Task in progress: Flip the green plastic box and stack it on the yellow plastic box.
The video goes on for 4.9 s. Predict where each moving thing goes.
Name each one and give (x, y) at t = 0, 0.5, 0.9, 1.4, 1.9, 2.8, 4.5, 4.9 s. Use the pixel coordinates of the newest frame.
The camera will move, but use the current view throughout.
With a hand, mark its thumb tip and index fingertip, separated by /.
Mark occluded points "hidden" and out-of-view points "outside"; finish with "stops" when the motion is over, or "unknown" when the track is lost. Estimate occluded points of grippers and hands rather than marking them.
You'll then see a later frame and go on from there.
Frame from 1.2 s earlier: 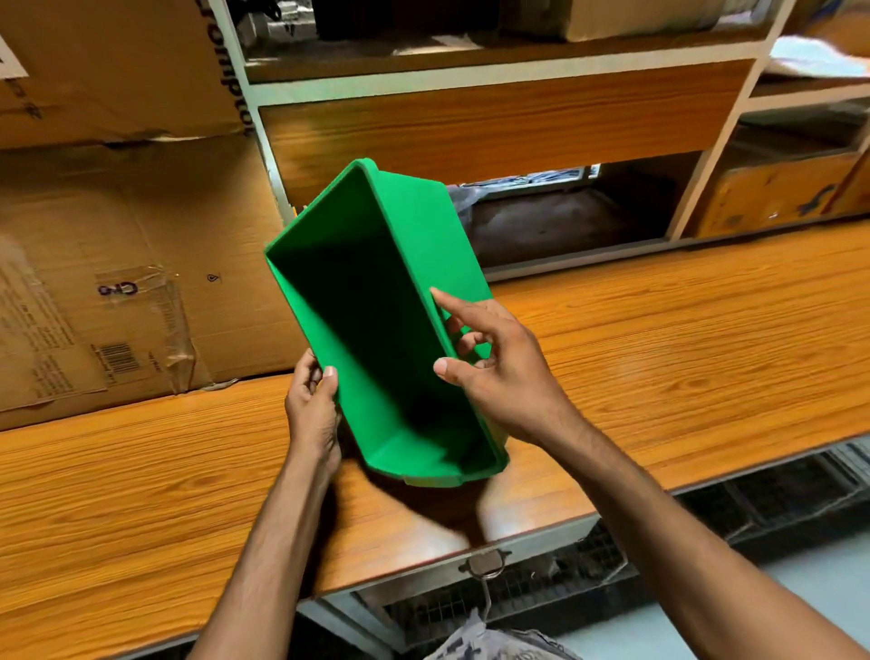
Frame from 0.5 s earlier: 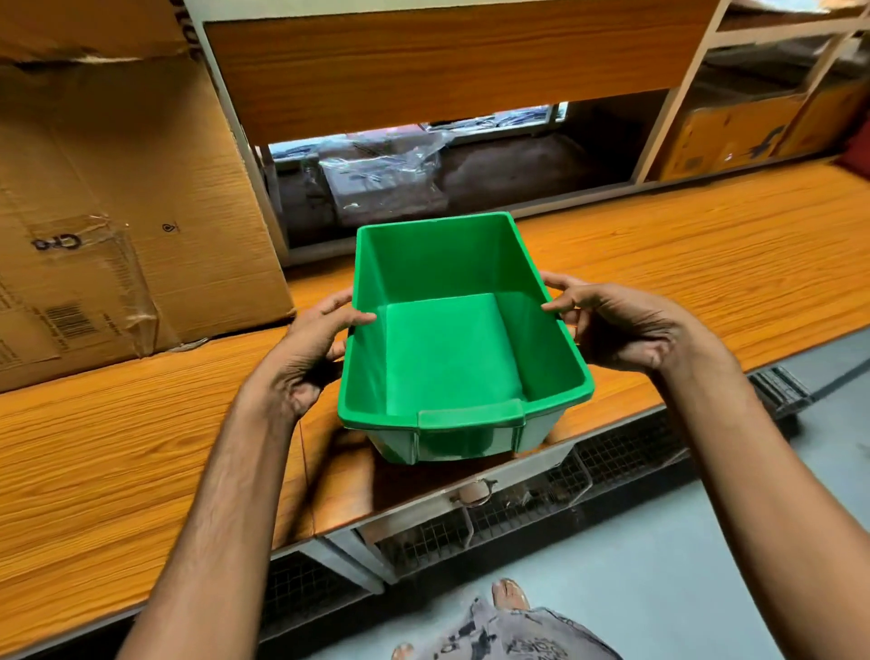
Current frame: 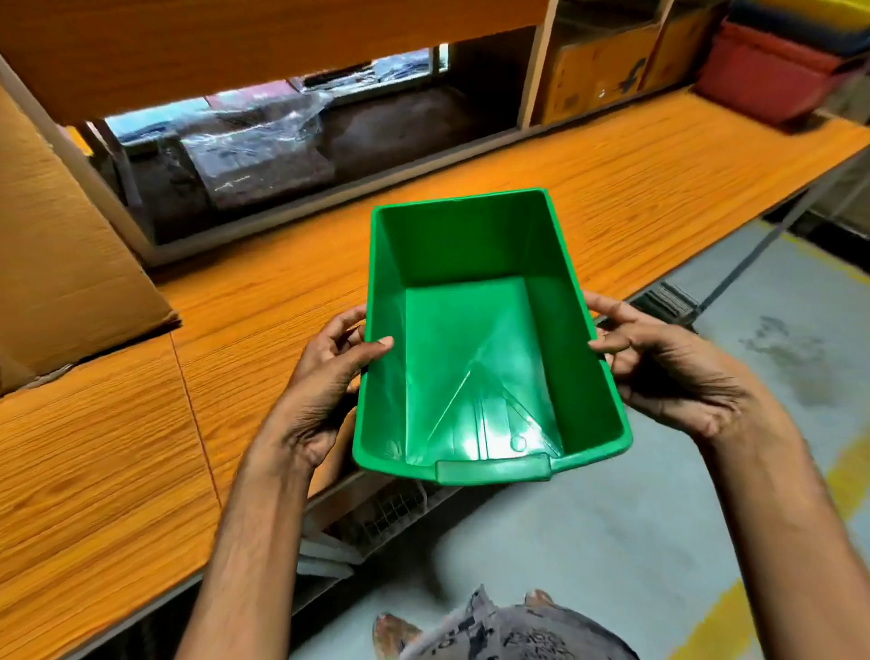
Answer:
green plastic box: (483, 340) (780, 378) outside outside outside outside outside outside
left hand: (391, 344)/(381, 306) (695, 413)/(694, 346) outside outside outside outside outside outside
right hand: (594, 354)/(563, 306) outside outside outside outside outside outside outside

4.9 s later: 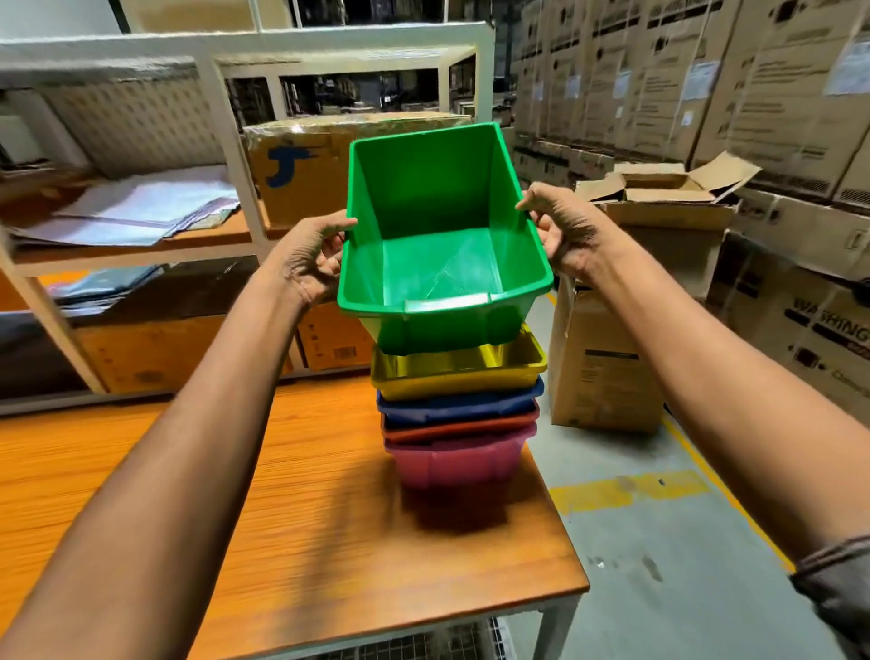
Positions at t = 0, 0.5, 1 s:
green plastic box: (440, 242) (446, 290) (448, 306)
left hand: (357, 232)/(370, 217) (375, 264)/(376, 262) (380, 297)/(378, 296)
right hand: (518, 214)/(514, 202) (514, 257)/(509, 250) (513, 285)/(511, 281)

